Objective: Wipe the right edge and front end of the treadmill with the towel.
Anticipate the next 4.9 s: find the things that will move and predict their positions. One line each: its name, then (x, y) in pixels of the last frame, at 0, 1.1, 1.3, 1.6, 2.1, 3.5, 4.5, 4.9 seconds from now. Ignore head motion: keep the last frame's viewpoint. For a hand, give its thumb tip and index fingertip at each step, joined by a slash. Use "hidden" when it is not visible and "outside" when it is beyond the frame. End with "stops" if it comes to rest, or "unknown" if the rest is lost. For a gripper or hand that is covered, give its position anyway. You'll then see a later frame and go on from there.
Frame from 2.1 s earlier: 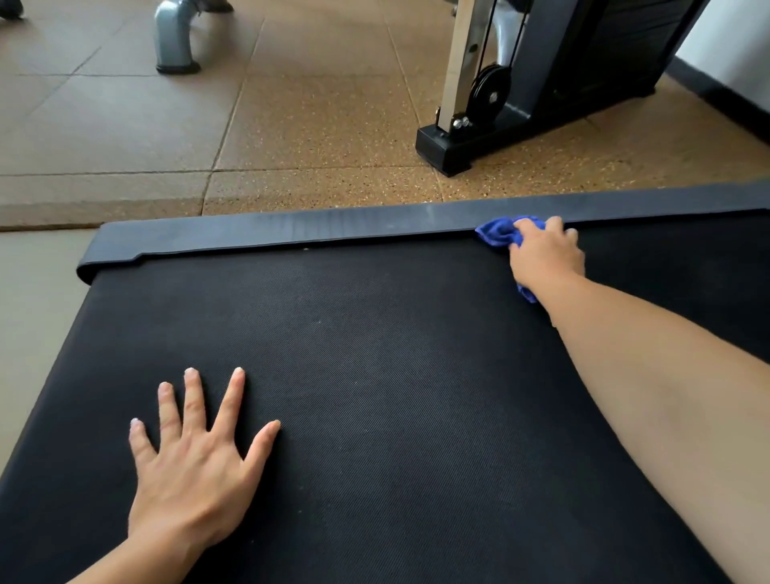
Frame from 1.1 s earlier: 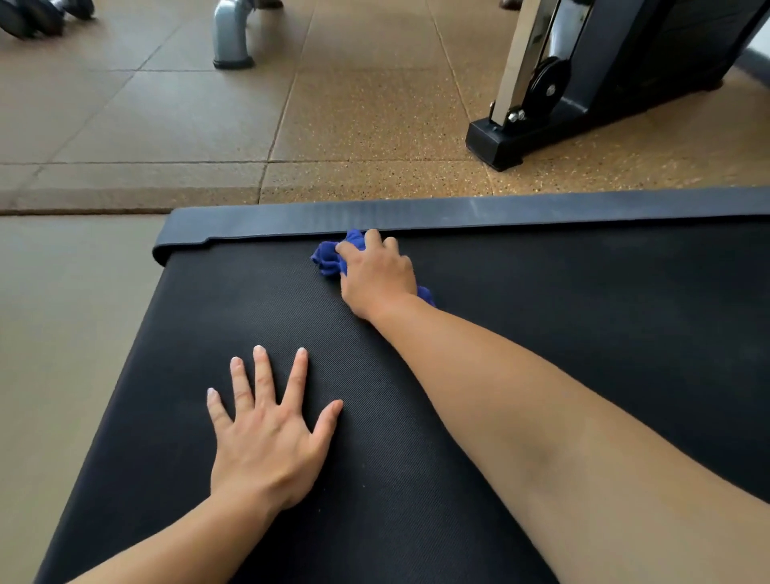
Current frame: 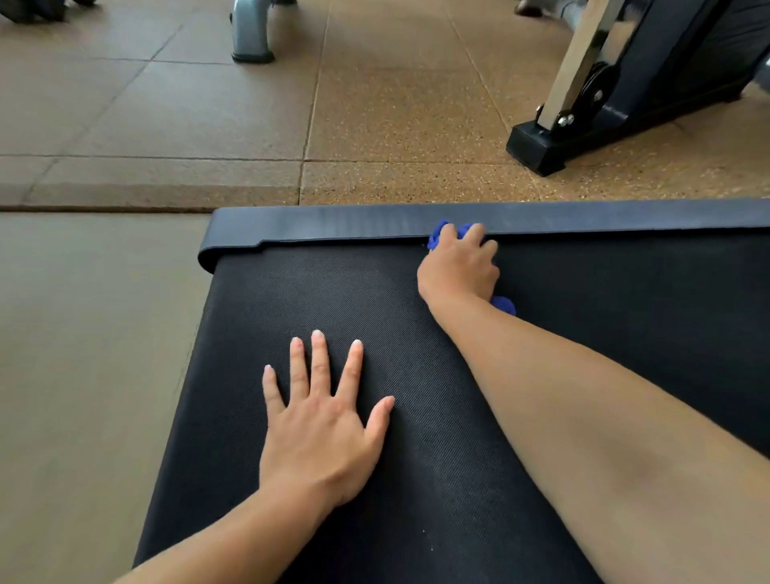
blue towel: (462, 259) (486, 457) (478, 434) (455, 318) (480, 535) (340, 297) (295, 252) (304, 379)
left hand: (387, 392)/(352, 332) (367, 406)/(326, 338) (359, 410)/(330, 348) (362, 408)/(332, 347) (340, 416)/(324, 352) (246, 397)/(199, 360) (213, 382)/(189, 423) (198, 384)/(181, 419)
right hand: (435, 253)/(446, 239) (489, 487)/(458, 458) (474, 458)/(450, 428) (445, 330)/(438, 301) (475, 570)/(450, 537) (328, 313)/(324, 288) (279, 256)/(275, 230) (305, 403)/(294, 378)

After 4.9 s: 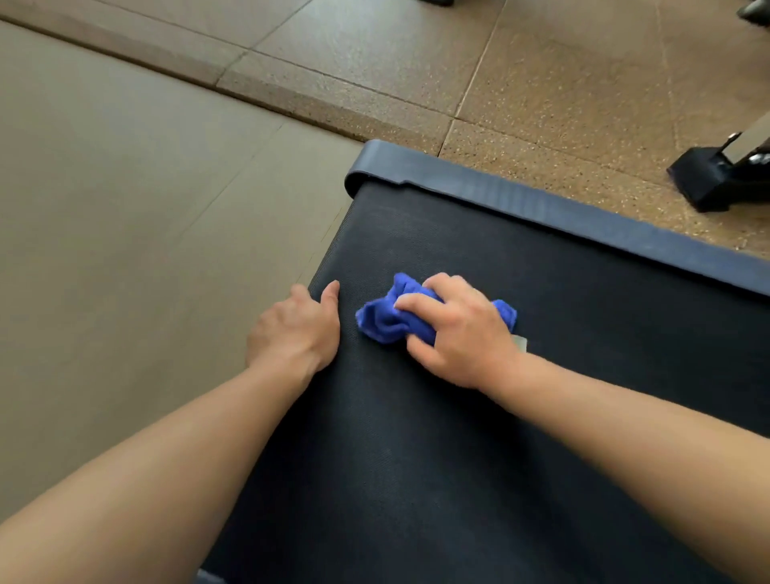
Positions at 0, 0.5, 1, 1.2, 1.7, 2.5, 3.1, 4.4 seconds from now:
blue towel: (415, 312) (388, 423) (413, 554) (394, 544) (280, 538) (322, 547) outside (358, 573)
left hand: (329, 281)/(301, 304) (332, 282)/(299, 300) (321, 322)/(298, 290) (332, 337)/(331, 292) (333, 366)/(327, 311) (369, 434)/(370, 352) (365, 424)/(369, 357) (357, 419)/(362, 354)
right hand: (411, 331)/(405, 308) (376, 442)/(369, 414) outside/(390, 554) (385, 568)/(366, 539) (258, 579)/(252, 532) (295, 567)/(290, 532) outside outside

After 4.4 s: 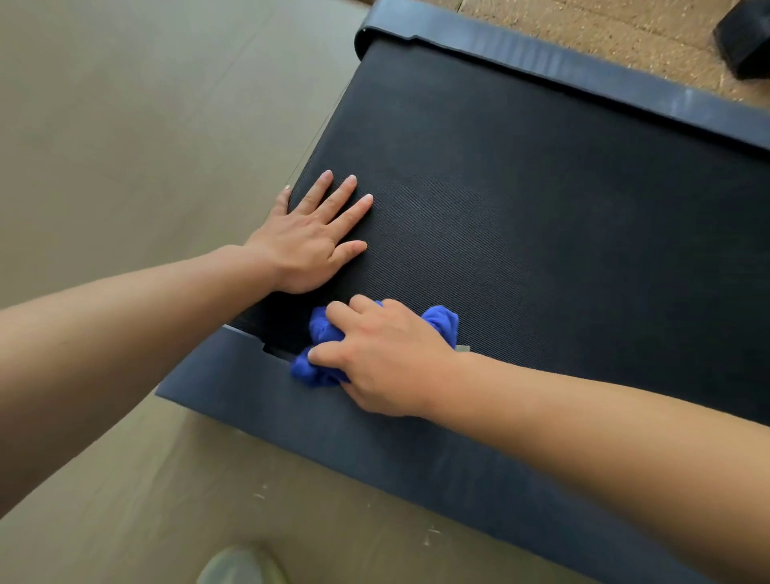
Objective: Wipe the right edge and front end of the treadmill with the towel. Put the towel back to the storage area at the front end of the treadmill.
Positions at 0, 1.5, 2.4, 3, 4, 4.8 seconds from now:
blue towel: (359, 341) (432, 212) (506, 239) hidden hidden hidden
left hand: (360, 239)/(366, 192) (354, 237)/(362, 198) (419, 180)/(401, 179) unknown
right hand: (342, 371)/(336, 366) (425, 207)/(426, 187) (512, 224)/(510, 204) unknown

